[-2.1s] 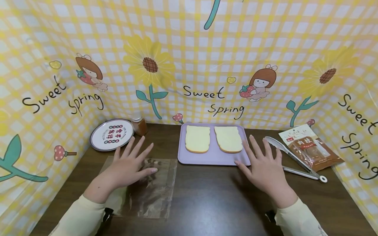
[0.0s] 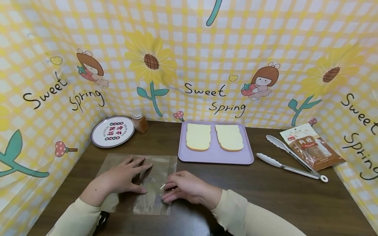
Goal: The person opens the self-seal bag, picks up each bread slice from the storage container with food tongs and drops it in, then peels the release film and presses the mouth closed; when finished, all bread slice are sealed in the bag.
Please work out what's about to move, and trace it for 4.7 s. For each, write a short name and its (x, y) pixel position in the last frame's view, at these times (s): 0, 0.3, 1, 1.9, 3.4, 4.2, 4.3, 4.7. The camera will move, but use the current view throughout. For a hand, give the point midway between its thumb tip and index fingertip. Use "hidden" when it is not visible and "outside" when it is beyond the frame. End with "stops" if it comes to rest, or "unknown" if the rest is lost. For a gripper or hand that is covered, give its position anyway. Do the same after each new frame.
clear self-seal plastic bag: (139, 184) (139, 183) (140, 183) (138, 178) (139, 170) stops
left hand: (145, 176) (145, 177) (145, 177) (144, 172) (131, 168) (128, 163) (128, 163) (137, 159)
right hand: (161, 179) (159, 180) (158, 178) (153, 178) (158, 165) (154, 156) stops

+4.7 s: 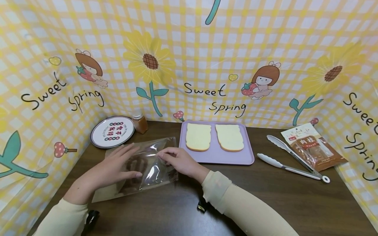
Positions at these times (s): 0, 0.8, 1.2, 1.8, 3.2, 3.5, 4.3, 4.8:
left hand: (136, 159) (149, 154) (150, 153) (149, 154) (148, 153) stops
right hand: (152, 155) (151, 156) (151, 156) (150, 157) (164, 152) (180, 147) (229, 134) (272, 140)

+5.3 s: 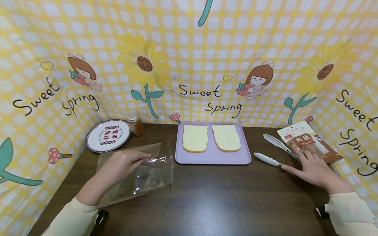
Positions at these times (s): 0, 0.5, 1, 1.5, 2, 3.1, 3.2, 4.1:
white-tipped metal food tongs: (292, 161) (292, 161) (291, 160) (291, 157) (289, 155) (268, 156) (264, 157) (243, 157)
right hand: (279, 154) (277, 157) (276, 154) (277, 149) (276, 145) (255, 149) (252, 150) (237, 150)

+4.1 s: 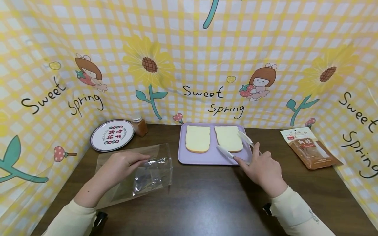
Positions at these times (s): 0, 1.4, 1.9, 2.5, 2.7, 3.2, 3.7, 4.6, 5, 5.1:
slice of white bread: (229, 139) (230, 138) (229, 137) (229, 137) (229, 137) (230, 137) (230, 138) (227, 137) (219, 138) (216, 138)
right hand: (240, 150) (236, 153) (236, 153) (238, 152) (238, 151) (241, 153) (244, 156) (244, 157) (240, 159) (238, 161)

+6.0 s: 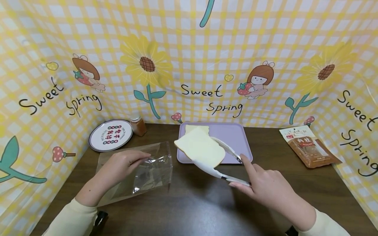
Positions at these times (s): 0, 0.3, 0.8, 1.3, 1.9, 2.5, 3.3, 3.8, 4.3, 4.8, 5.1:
clear self-seal plastic bag: (133, 171) (133, 171) (133, 171) (132, 170) (134, 168) (137, 168) (139, 168) (141, 166) (141, 168) (141, 172) (142, 171)
white-tipped metal food tongs: (234, 170) (230, 173) (221, 176) (214, 177) (209, 178) (206, 177) (204, 170) (200, 169) (202, 169) (199, 171) (198, 170)
slice of white bread: (200, 149) (196, 155) (189, 163) (182, 168) (178, 171) (174, 173) (171, 169) (168, 168) (170, 168) (168, 171) (167, 171)
right hand: (228, 169) (224, 173) (217, 175) (211, 176) (206, 177) (204, 176) (201, 169) (198, 167) (200, 167) (198, 168) (196, 167)

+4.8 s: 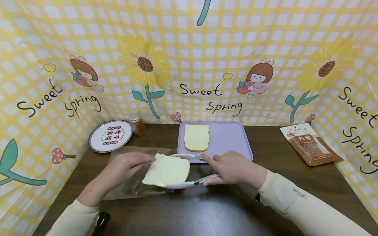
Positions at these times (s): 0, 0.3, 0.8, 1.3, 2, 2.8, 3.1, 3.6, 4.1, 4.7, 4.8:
white-tipped metal food tongs: (199, 170) (198, 170) (197, 169) (198, 169) (195, 171) (191, 171) (189, 170) (187, 170) (186, 170) stops
slice of white bread: (167, 171) (166, 171) (166, 171) (166, 169) (163, 173) (159, 172) (158, 171) (156, 170) stops
right hand: (197, 168) (196, 167) (195, 167) (196, 167) (193, 169) (189, 168) (187, 168) (185, 168) (187, 171) stops

